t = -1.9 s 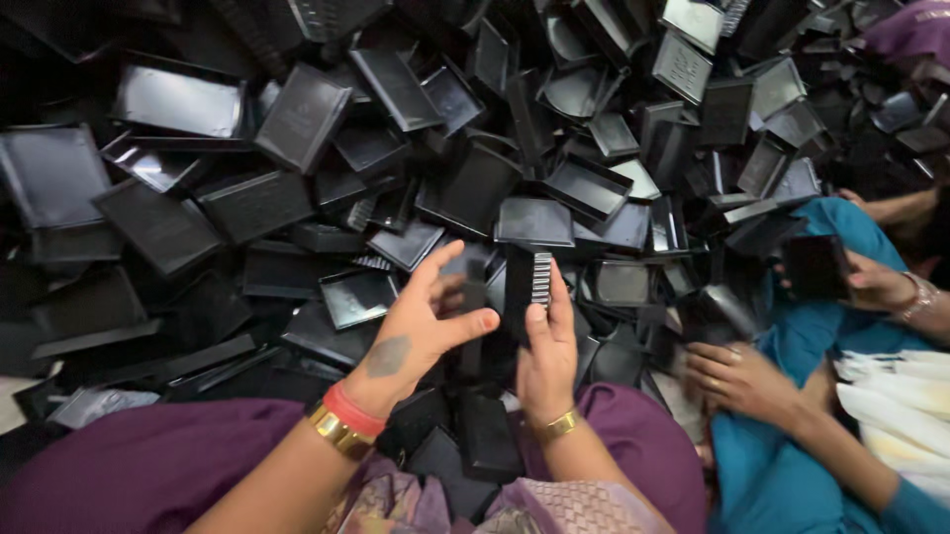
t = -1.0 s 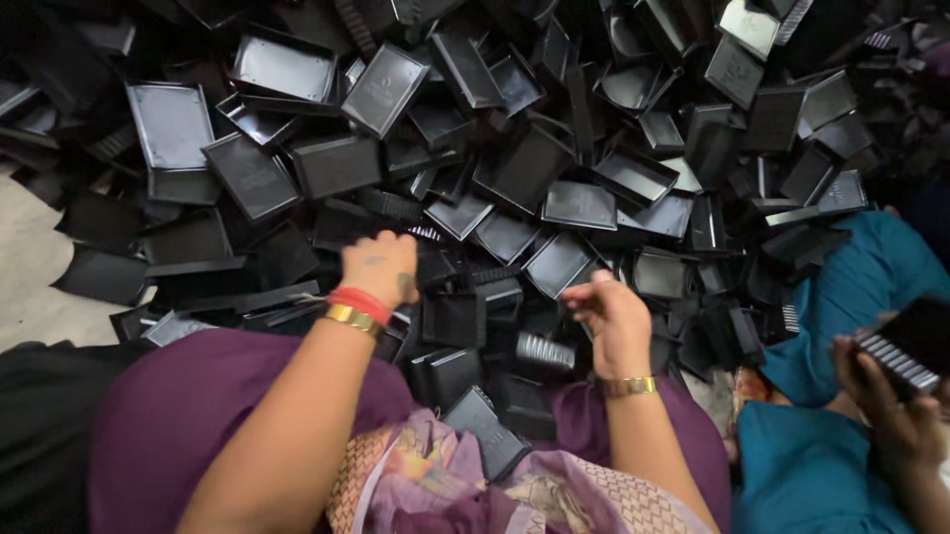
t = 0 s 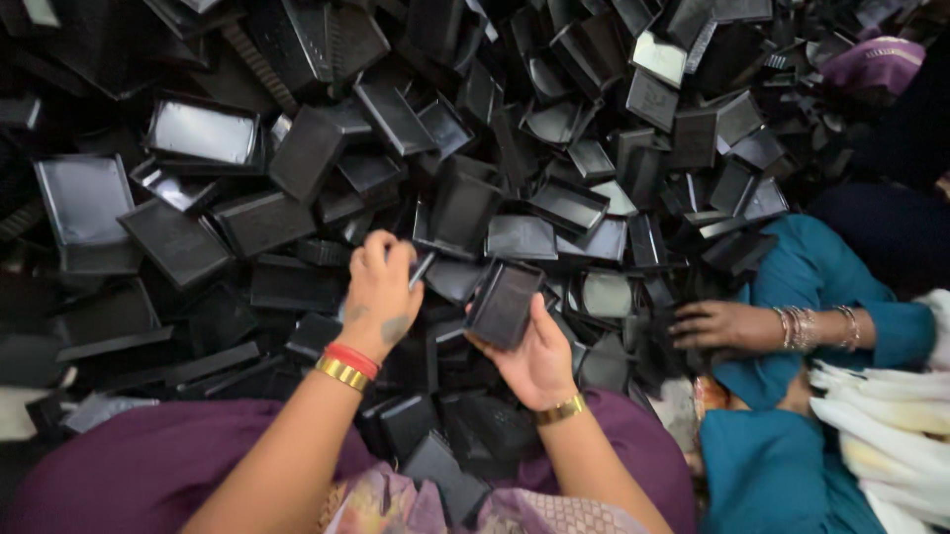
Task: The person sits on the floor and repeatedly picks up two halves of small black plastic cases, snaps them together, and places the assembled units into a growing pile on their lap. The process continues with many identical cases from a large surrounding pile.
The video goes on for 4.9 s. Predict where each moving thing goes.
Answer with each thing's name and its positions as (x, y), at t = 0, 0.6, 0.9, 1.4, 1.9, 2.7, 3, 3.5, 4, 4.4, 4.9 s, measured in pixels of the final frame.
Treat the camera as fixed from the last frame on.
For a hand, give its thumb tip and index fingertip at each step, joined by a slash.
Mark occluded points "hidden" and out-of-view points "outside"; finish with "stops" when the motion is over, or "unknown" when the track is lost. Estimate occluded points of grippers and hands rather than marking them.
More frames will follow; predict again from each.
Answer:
black ribbed case half: (505, 304) (572, 297) (522, 294) (553, 348) (522, 317) (393, 472) (393, 472) hidden hidden hidden hidden
black plastic case lid: hidden hidden hidden (539, 410) (488, 334) (395, 469) (395, 469) hidden hidden hidden hidden
black plastic case lid: hidden (467, 232) (467, 232) (467, 232) (467, 232) (467, 232) (467, 232) (467, 232) (451, 249) (505, 305) (471, 308)
black ribbed case half: hidden hidden hidden hidden hidden (520, 311) (518, 304) (501, 350) (510, 328) (531, 317) (531, 325)
left hand: (418, 283)/(408, 251) (475, 358)/(479, 330) (454, 236)/(441, 215) (485, 416)/(478, 334) (471, 369)/(446, 307) (451, 326)/(444, 327) (438, 315)/(436, 287) (484, 344)/(479, 347) (429, 276)/(421, 269) (513, 345)/(485, 276) (490, 344)/(443, 262)
right hand: (541, 290)/(500, 272) (610, 295)/(577, 285) (550, 289)/(533, 278) (492, 359)/(535, 310) (512, 333)/(507, 301) (562, 311)/(556, 299) (531, 335)/(512, 318) (474, 370)/(529, 304) (517, 323)/(513, 289) (527, 334)/(548, 289) (539, 329)/(534, 292)

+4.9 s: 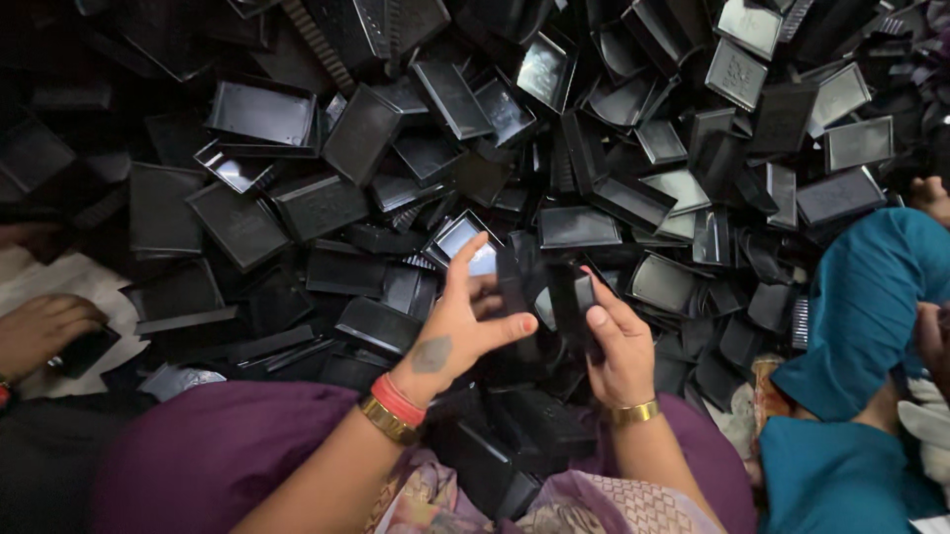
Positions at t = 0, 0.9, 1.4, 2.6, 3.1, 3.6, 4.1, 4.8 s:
black plastic case lid: (515, 289) (554, 298) (561, 393) hidden hidden hidden hidden hidden
black ribbed case half: (576, 309) (560, 298) (561, 393) hidden hidden hidden hidden hidden
black plastic case lid: hidden hidden hidden (395, 254) (455, 270) (498, 300) (508, 316) (586, 347)
black ribbed case half: hidden hidden hidden (570, 282) (573, 293) (521, 301) (531, 316) (592, 344)
left hand: (532, 327)/(485, 238) (536, 314)/(507, 284) (523, 408)/(521, 370) (397, 273)/(411, 231) (414, 259)/(446, 225) (523, 332)/(497, 262) (519, 337)/(509, 256) (563, 391)/(549, 328)
right hand: (583, 313)/(580, 272) (606, 297)/(587, 279) (656, 286)/(602, 320) (539, 290)/(606, 266) (576, 312)/(562, 281) (546, 321)/(538, 287) (551, 325)/(536, 297) (679, 297)/(608, 306)

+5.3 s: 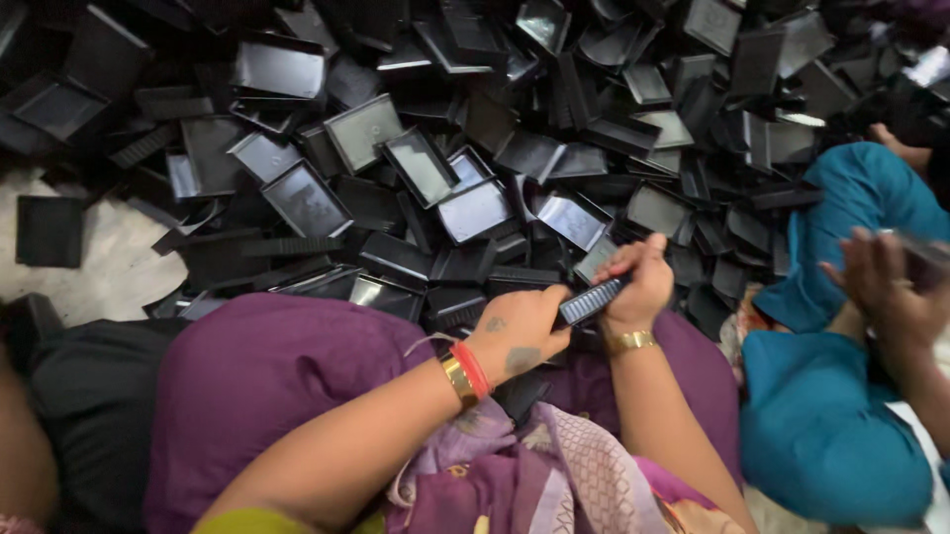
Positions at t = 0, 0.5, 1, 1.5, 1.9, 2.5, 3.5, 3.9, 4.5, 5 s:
black plastic case lid: (589, 303) (532, 415) stops
black ribbed case half: (589, 303) (532, 415) stops
black plastic case lid: (475, 211) (475, 211) (459, 196) (443, 177) (456, 198) (502, 212) (525, 239) (532, 271) (492, 357) (492, 357)
black ribbed case half: hidden hidden hidden (564, 213) (570, 216) (529, 219) (537, 237) (535, 269) (492, 357) (492, 357)
black plastic case lid: (420, 166) (420, 166) (420, 166) (420, 166) (420, 166) (420, 166) (420, 166) (420, 166) (418, 152) (465, 186)
black plastic case half: hidden hidden hidden hidden hidden hidden hidden (552, 204) (554, 202) (570, 188)
left hand: (565, 323)/(561, 289) (501, 254)/(496, 227) (447, 181)/(429, 178) (378, 153)/(429, 140) (440, 187)/(444, 152) (514, 220)/(481, 186) (527, 227)/(509, 204) (524, 223)/(505, 228) (444, 163)/(432, 136) (455, 174)/(452, 149)
right hand: (671, 226)/(620, 260) (603, 213)/(593, 210) (594, 187)/(601, 168) (552, 209)/(592, 168) (567, 237)/(594, 176) (546, 262)/(542, 245) (540, 269)/(549, 231) (555, 280)/(539, 262) (526, 218)/(574, 186) (583, 197)/(596, 171)

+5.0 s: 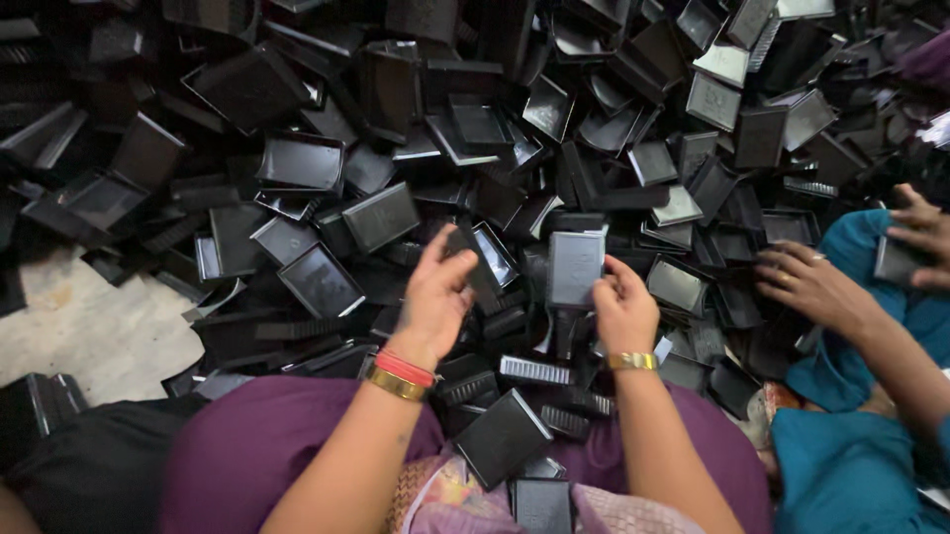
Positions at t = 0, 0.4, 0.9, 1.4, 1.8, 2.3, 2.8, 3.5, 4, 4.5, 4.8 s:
black plastic case lid: (472, 264) (436, 258) (427, 255) (504, 260) (534, 308) (540, 314) (533, 304) (475, 453) (475, 453) hidden hidden
black plastic case half: (576, 268) (555, 414) (511, 421) (511, 421) (511, 421) (511, 421) (511, 421) (511, 421) (511, 421) hidden hidden
black ribbed case half: (493, 255) (493, 255) (478, 245) (581, 278) (577, 290) (562, 291) (541, 302) (475, 453) (475, 453) hidden hidden
black plastic case lid: (382, 217) (382, 217) (382, 217) (382, 217) (382, 217) (382, 217) (382, 217) (390, 209) (417, 204) (550, 281) (552, 301)
left hand: (462, 254)/(460, 228) (412, 233)/(425, 233) (432, 239)/(424, 223) (507, 227)/(519, 224) (535, 289)/(538, 261) (536, 311)/(517, 273) (534, 294)/(514, 264) (402, 240)/(390, 193) (422, 238)/(405, 229) (529, 350)/(540, 288) (449, 220)/(433, 179)
right hand: (590, 274)/(602, 246) (582, 351)/(563, 339) (472, 271)/(481, 251) (590, 266)/(592, 226) (580, 303)/(574, 275) (572, 309)/(566, 282) (540, 340)/(548, 291) (533, 306)/(543, 292) (639, 278)/(682, 253) (544, 294)/(546, 258) (568, 280)/(543, 271)

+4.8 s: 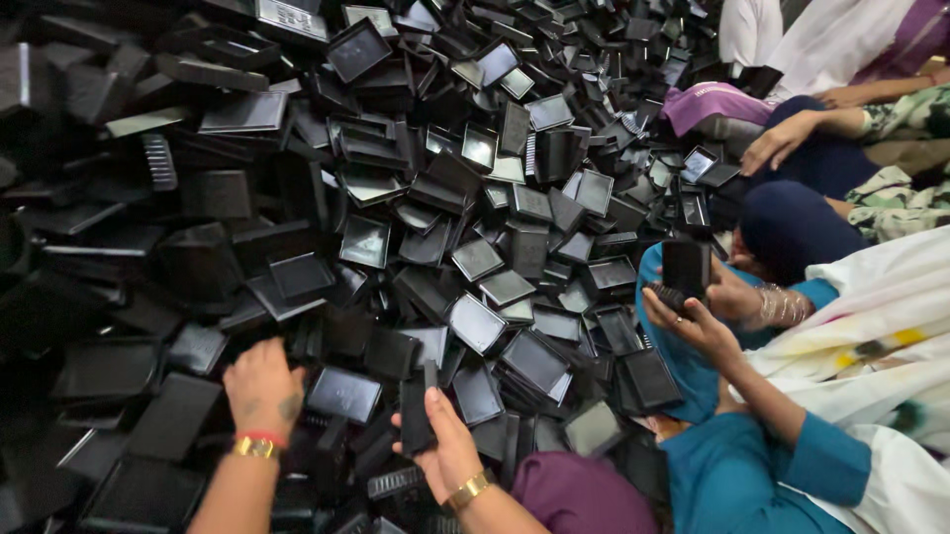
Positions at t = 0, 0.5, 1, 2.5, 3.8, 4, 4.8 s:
black plastic case lid: (417, 412) (374, 439) (431, 392) (388, 479) hidden hidden hidden
black ribbed case half: hidden (355, 443) (381, 420) (396, 472) hidden hidden hidden
black ribbed case half: hidden hidden hidden hidden (468, 391) (442, 405) (420, 416)
black plastic case lid: hidden hidden hidden hidden (350, 416) (399, 406) (413, 424)
left hand: (308, 362)/(281, 328) (355, 439)/(346, 404) (397, 429)/(363, 376) (350, 405)/(362, 417) (373, 441)/(316, 391) (407, 421)/(374, 375) (399, 411)/(372, 391)
right hand: (431, 385)/(411, 382) (388, 445)/(380, 409) (454, 406)/(436, 385) (416, 462)/(406, 435) (453, 392)/(460, 356) (417, 430)/(446, 366) (415, 460)/(414, 405)

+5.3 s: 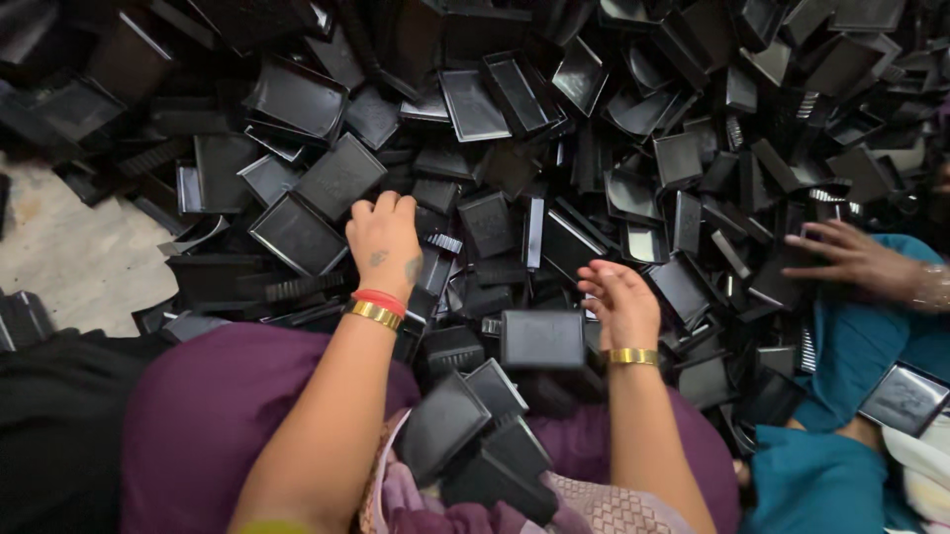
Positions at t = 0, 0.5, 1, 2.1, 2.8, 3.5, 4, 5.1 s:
black plastic case: hidden (536, 299) (486, 332) hidden hidden hidden hidden hidden
black plastic case lid: (340, 177) (340, 177) (403, 184) hidden hidden hidden hidden hidden
black plastic case half: hidden hidden hidden (602, 263) (525, 256) (515, 265) (567, 439) (567, 439)
black plastic case half: (533, 231) (533, 231) (533, 231) (541, 231) (522, 262) (517, 266) (567, 439) (567, 439)
left hand: (409, 216)/(412, 194) (511, 272)/(496, 254) (429, 215)/(370, 154) (561, 220)/(542, 208) (518, 250)/(494, 221) (489, 269)/(489, 257) (499, 217)/(490, 190) (440, 233)/(465, 231)
right hand: (603, 256)/(593, 252) (546, 297)/(544, 271) (565, 295)/(546, 268) (656, 237)/(600, 229) (528, 294)/(546, 246) (556, 272)/(545, 245) (671, 255)/(639, 244) (541, 293)/(557, 271)

